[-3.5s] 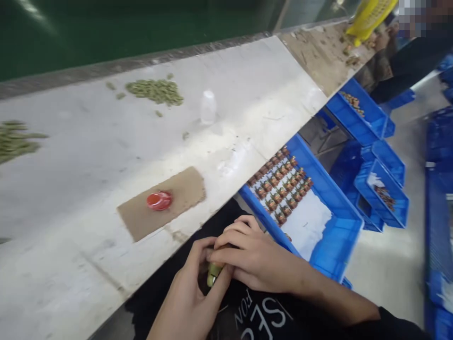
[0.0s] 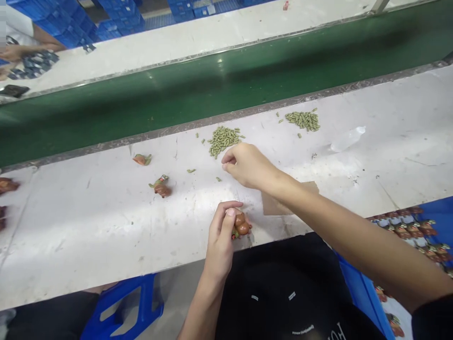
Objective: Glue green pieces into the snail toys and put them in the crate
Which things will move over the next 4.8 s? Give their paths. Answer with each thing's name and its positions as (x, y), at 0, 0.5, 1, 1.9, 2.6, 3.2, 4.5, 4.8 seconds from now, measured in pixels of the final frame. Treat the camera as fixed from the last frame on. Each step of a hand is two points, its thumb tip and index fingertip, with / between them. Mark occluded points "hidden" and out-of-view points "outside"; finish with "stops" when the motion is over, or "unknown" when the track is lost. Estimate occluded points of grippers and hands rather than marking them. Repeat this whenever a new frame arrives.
brown and green snail toy: (241, 225) (283, 235) (292, 231) (284, 219) (286, 222) (272, 219) (277, 215) (282, 220)
small green piece: (224, 166) (296, 225) (296, 192) (293, 207) (292, 212) (273, 206) (274, 202) (277, 206)
left hand: (234, 205)/(243, 208) (291, 222)/(294, 236) (292, 225)/(298, 230) (289, 216)/(288, 211) (293, 220)/(292, 213) (264, 209)/(273, 213) (283, 215)/(282, 213) (289, 222)/(289, 221)
right hand: (231, 166)/(224, 176) (295, 222)/(292, 220) (305, 192)/(293, 194) (295, 202)/(294, 201) (294, 210)/(290, 209) (309, 139)/(302, 134) (300, 193)/(293, 196) (298, 191)/(290, 195)

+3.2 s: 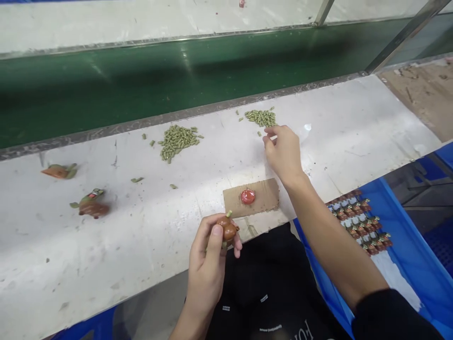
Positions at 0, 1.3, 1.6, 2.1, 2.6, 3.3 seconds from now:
brown and green snail toy: (226, 230) (232, 225) (237, 228) (235, 225) (239, 229) (241, 232)
small green piece: (229, 214) (230, 210) (234, 214) (231, 210) (233, 218) (237, 221)
small green piece: hidden (253, 197) (251, 193) (251, 203) (249, 215) (243, 218)
left hand: (218, 220)/(230, 222) (239, 223)/(240, 220) (245, 229)/(247, 227) (243, 226)/(244, 220) (248, 230)/(244, 220) (252, 232)/(246, 224)
right hand: (266, 140)/(260, 135) (257, 197)/(250, 201) (256, 194)/(249, 199) (253, 198)/(250, 199) (251, 211)/(251, 210) (250, 217)/(245, 220)

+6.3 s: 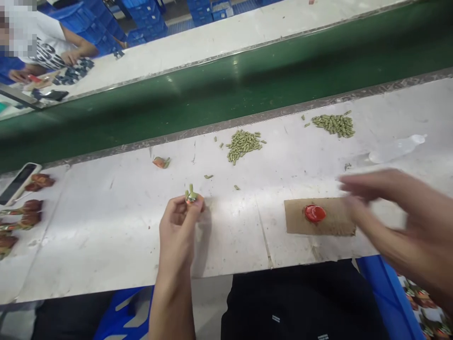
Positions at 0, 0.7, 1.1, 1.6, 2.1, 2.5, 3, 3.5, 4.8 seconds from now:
brown and green snail toy: (193, 199) (206, 234) (267, 291) (357, 336) (338, 263) (329, 248) (336, 244) (356, 252) (349, 259)
small green piece: hidden (230, 174) (290, 284) (352, 300) (332, 210) (324, 207) (341, 219) (346, 234) (319, 233)
left hand: (202, 198)/(194, 203) (225, 221)/(222, 220) (287, 273)/(286, 276) (342, 290)/(332, 299) (323, 258)/(309, 247) (316, 244)/(315, 236) (321, 241)/(314, 229) (336, 249)/(326, 234) (316, 240)/(307, 240)
right hand: (316, 190)/(307, 181) (234, 173)/(234, 180) (281, 287)/(292, 288) (350, 307)/(339, 294) (340, 211)/(329, 215) (334, 209)/(324, 214) (339, 216)/(338, 218) (343, 231)/(348, 231) (347, 144)/(333, 133)

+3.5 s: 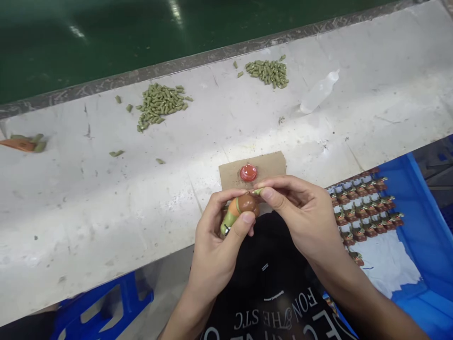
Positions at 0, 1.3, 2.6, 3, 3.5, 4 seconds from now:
brown and green snail toy: (241, 210) (227, 216) (229, 200) (226, 198) (229, 202) (235, 206)
small green piece: (258, 192) (237, 196) (226, 179) (227, 179) (227, 184) (231, 188)
small green piece: hidden hidden (251, 200) (252, 171) (249, 168) (254, 191)
left hand: (251, 208)/(246, 196) (227, 205)/(230, 206) (248, 195)/(239, 199) (239, 196)/(240, 197) (238, 201)/(241, 205) (248, 205)/(249, 196)
right hand: (256, 189)/(258, 188) (274, 95)/(260, 83) (251, 199)/(251, 202) (256, 173)/(249, 178) (255, 170)/(247, 178) (255, 187)/(256, 187)

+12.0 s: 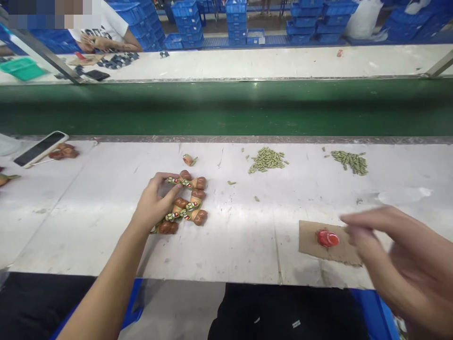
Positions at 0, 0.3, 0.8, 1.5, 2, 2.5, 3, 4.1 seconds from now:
brown and green snail toy: (180, 179) (177, 187) (267, 248) (339, 278) (343, 269) (331, 261) (344, 263) (349, 271)
small green piece: hidden hidden hidden (368, 277) (364, 260) (343, 232) (360, 251) (361, 258)
left hand: (182, 182)/(176, 179) (187, 190)/(174, 191) (274, 248)/(273, 235) (354, 268)/(362, 280) (355, 260)/(350, 261) (337, 257)/(329, 255) (355, 264)/(351, 257) (355, 273)/(359, 262)

